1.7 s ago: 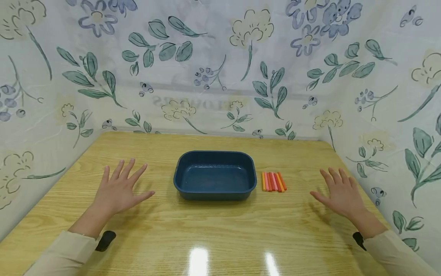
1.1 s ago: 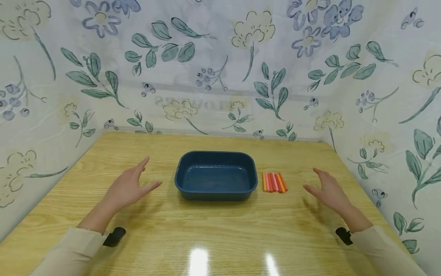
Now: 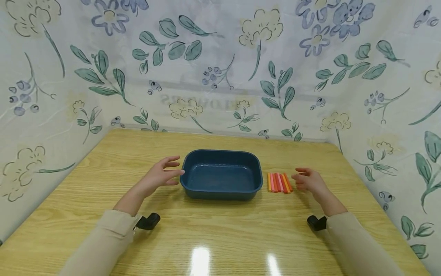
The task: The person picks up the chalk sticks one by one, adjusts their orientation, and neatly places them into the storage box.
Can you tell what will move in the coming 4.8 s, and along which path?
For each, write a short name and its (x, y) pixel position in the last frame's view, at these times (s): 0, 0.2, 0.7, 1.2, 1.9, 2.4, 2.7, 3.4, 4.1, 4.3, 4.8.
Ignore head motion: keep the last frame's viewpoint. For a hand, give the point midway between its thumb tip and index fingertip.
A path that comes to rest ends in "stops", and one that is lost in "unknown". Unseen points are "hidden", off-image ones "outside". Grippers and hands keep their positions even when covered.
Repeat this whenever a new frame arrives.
orange-red chalk stick: (288, 182) (288, 182) (288, 182) (289, 181) (288, 172) (278, 164) (271, 158) (246, 150) (222, 150) (216, 153) (205, 160)
right hand: (282, 172) (279, 176) (275, 179) (276, 178) (276, 166) (266, 158) (259, 153) (235, 145) (212, 148) (205, 152) (195, 160)

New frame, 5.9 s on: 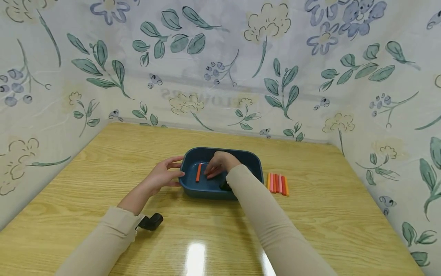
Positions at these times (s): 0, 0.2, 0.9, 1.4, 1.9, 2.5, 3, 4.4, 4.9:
yellow-orange chalk stick: (287, 186) (287, 186) (287, 186) (287, 186) (287, 186) (287, 186) (287, 186) (284, 174) (276, 167)
right hand: (196, 170) (196, 167) (205, 150) (229, 153) (251, 158) (270, 168) (274, 178) (273, 168) (264, 161)

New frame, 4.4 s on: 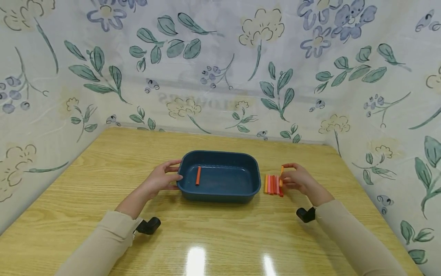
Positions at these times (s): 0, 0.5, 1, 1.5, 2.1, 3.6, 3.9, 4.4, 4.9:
yellow-orange chalk stick: (281, 176) (273, 168) (261, 161) (250, 157) (228, 151) (203, 169) (204, 173) (200, 175) (200, 175)
right hand: (270, 170) (262, 163) (250, 157) (239, 152) (217, 147) (193, 169) (194, 171) (194, 172) (191, 160)

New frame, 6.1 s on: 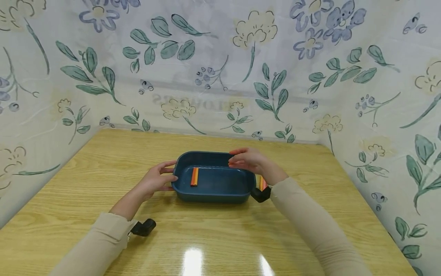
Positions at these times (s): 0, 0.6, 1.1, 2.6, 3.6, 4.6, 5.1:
red chalk stick: (275, 186) (275, 186) (275, 186) (277, 184) (274, 173) (260, 161) (249, 156)
right hand: (219, 156) (245, 161) (260, 166) (265, 178) (264, 168) (250, 156) (239, 152)

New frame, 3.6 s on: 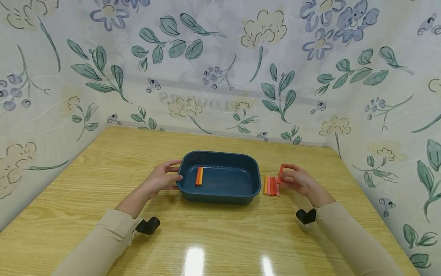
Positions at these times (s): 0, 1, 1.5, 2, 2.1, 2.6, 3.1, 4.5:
red chalk stick: (280, 174) (265, 162) (254, 157) (245, 152) (242, 152) (229, 150) (217, 154) (204, 176)
right hand: (270, 169) (255, 157) (244, 152) (234, 148) (232, 147) (219, 146) (204, 153) (195, 168)

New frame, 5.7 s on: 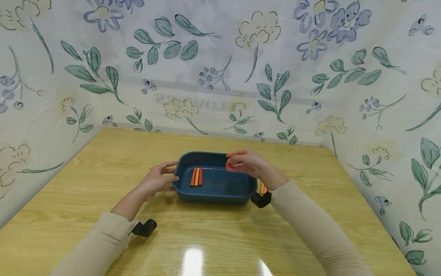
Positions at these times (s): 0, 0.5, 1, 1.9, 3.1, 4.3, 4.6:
pink chalk stick: (273, 186) (273, 186) (274, 186) (274, 186) (271, 177) (247, 162) (239, 158)
right hand: (217, 158) (240, 164) (257, 173) (262, 182) (261, 171) (237, 156) (229, 153)

